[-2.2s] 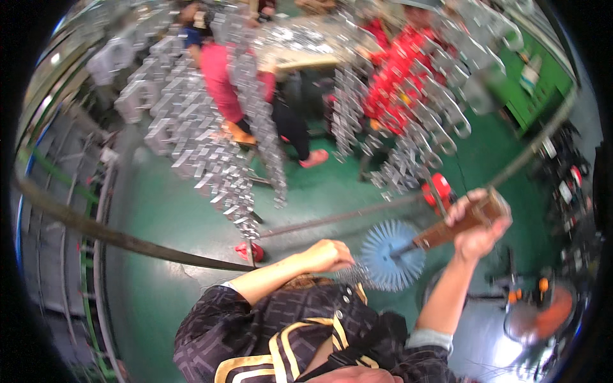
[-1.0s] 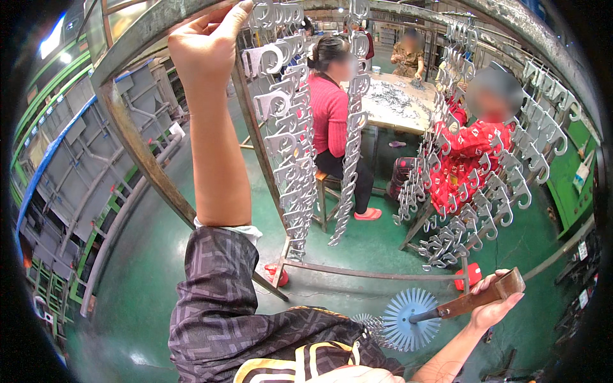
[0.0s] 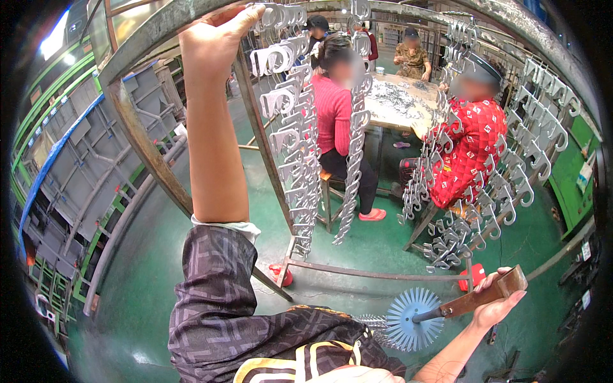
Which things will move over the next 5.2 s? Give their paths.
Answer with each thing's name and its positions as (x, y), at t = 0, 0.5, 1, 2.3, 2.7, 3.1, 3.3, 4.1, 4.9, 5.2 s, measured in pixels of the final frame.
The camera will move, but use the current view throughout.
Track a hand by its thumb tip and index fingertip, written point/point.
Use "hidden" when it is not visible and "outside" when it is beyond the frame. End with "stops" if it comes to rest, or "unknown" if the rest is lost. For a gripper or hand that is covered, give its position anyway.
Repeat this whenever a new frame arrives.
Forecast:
blue slotted disc rack with rusty handle: (427, 315) (427, 316) (423, 313) (433, 297) stops
string of flat metal hooks: (286, 141) (281, 154) (280, 194) (371, 311) (373, 320) stops
left hand: (253, 10)/(242, 4) (237, 31)/(233, 27) (245, 89)/(239, 81) (370, 302)/(371, 299) (372, 314)/(372, 311) (372, 316)/(374, 313) (373, 318)/(375, 316) (371, 315)/(372, 312) (374, 306)/(374, 303) (375, 313)/(377, 309)
right hand: (526, 293)/(504, 270) (526, 296)/(503, 271) (528, 294)/(503, 269) (532, 298)/(504, 273) (532, 304)/(501, 275) (533, 305)/(500, 278) (532, 308)/(497, 281) (531, 315)/(498, 288) stops

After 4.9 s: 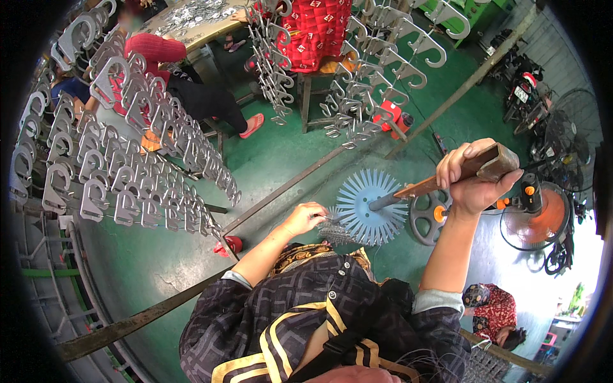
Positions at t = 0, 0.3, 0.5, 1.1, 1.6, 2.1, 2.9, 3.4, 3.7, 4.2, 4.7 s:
blue slotted disc rack with rusty handle: (384, 202) (385, 200) (385, 201) (384, 213) (389, 224) (394, 225) (396, 228) (398, 226) (398, 224) (394, 221) (394, 215)
string of flat metal hooks: hidden hidden hidden hidden (36, 230) (57, 204) (59, 205) (68, 210) (75, 230) (139, 219) (257, 211)
left hand: (325, 220)/(323, 217) (332, 225)/(330, 221) (335, 226)/(334, 222) (318, 248)/(321, 238) unknown
right hand: (527, 177)/(467, 155) (527, 175)/(467, 153) (527, 175)/(467, 153) (517, 168)/(467, 149) (512, 156)/(461, 140) (512, 158)/(463, 143) (514, 162)/(466, 147) (514, 160)/(468, 145) (513, 159)/(468, 145) (518, 163)/(470, 146) (524, 169)/(467, 149)

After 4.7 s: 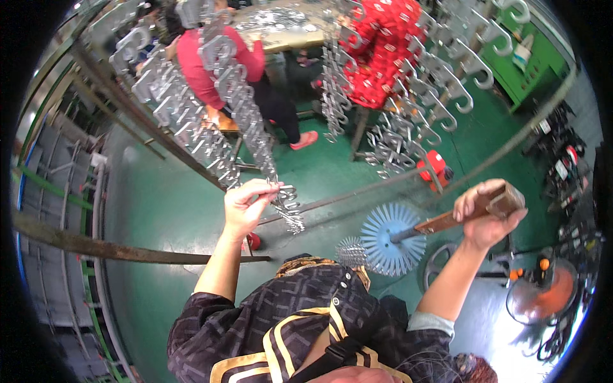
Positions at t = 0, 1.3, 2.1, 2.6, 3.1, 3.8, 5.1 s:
blue slotted disc rack with rusty handle: (404, 235) (411, 218) (407, 216) (407, 217) (405, 220) (405, 222) (397, 243)
string of flat metal hooks: (288, 206) (351, 250) (352, 250) (349, 250) (351, 247) (352, 251) hidden
left hand: (272, 196)/(276, 190) (347, 244)/(353, 244) (345, 245)/(352, 244) (340, 241)/(346, 240) (344, 239)/(351, 238) (348, 245)/(356, 245) unknown
right hand: (530, 217)/(481, 191) (535, 218)/(483, 198) (535, 218)/(484, 199) (536, 221)/(485, 200) (532, 222)/(484, 207) (531, 222)/(482, 209) (526, 207)/(485, 200)

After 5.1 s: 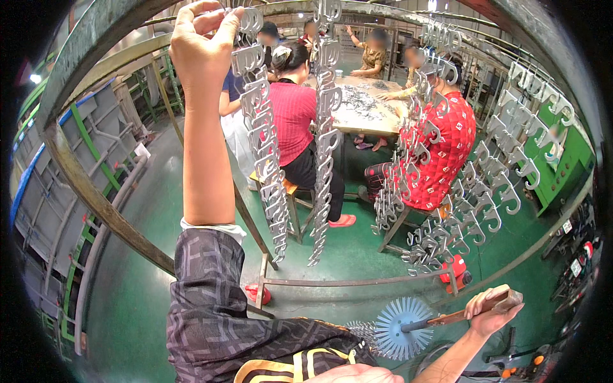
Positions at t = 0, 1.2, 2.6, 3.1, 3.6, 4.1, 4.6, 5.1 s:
blue slotted disc rack with rusty handle: (415, 327) (417, 329) (418, 327) (418, 326) (418, 324) (414, 322) (423, 315) (427, 309)
string of flat metal hooks: (262, 139) (266, 140) (253, 150) (262, 155) (276, 192) (314, 255) (354, 302) (368, 327)
left hand: (242, 12)/(220, 7) (245, 12)/(245, 6) (217, 10)/(216, 1) (213, 24)/(214, 14) (244, 117)/(245, 101) (303, 240)/(308, 232) (346, 300)/(354, 297) (361, 324)/(368, 325)

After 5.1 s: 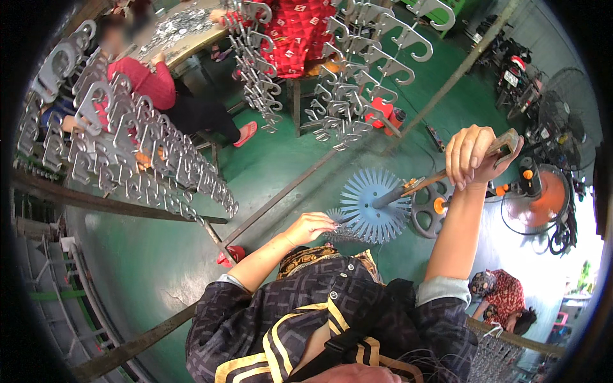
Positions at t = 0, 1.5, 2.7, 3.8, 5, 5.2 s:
blue slotted disc rack with rusty handle: (388, 198) (395, 190) (392, 196) (390, 204) (390, 222) (390, 222)
string of flat metal hooks: (110, 177) (110, 177) (110, 177) (110, 177) (100, 137) (99, 138)
left hand: (328, 230)/(334, 227) (338, 233)/(344, 231) (333, 232)/(341, 229) (313, 233)/(321, 225) unknown
right hand: (523, 139)/(479, 166) (494, 170)/(484, 183) (525, 150)/(480, 186) (520, 145)/(478, 176) (512, 138)/(472, 169) (512, 137)/(473, 169)

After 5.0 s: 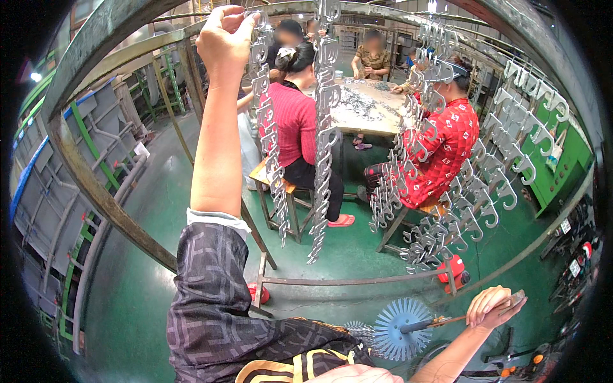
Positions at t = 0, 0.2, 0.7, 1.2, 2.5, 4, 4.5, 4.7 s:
blue slotted disc rack with rusty handle: (415, 327) (415, 327) (416, 327) (417, 328) (417, 327) (421, 309) (421, 305) (422, 302)
string of flat metal hooks: (268, 134) (267, 133) (268, 134) (265, 136) (245, 150) (348, 314) (362, 329) (362, 330)
left hand: (256, 16)/(240, 11) (254, 16)/(240, 12) (253, 16)/(250, 3) (251, 15)/(249, 6) (220, 34)/(217, 23) (352, 307)/(357, 306) (359, 322)/(366, 322) (359, 324)/(366, 324)

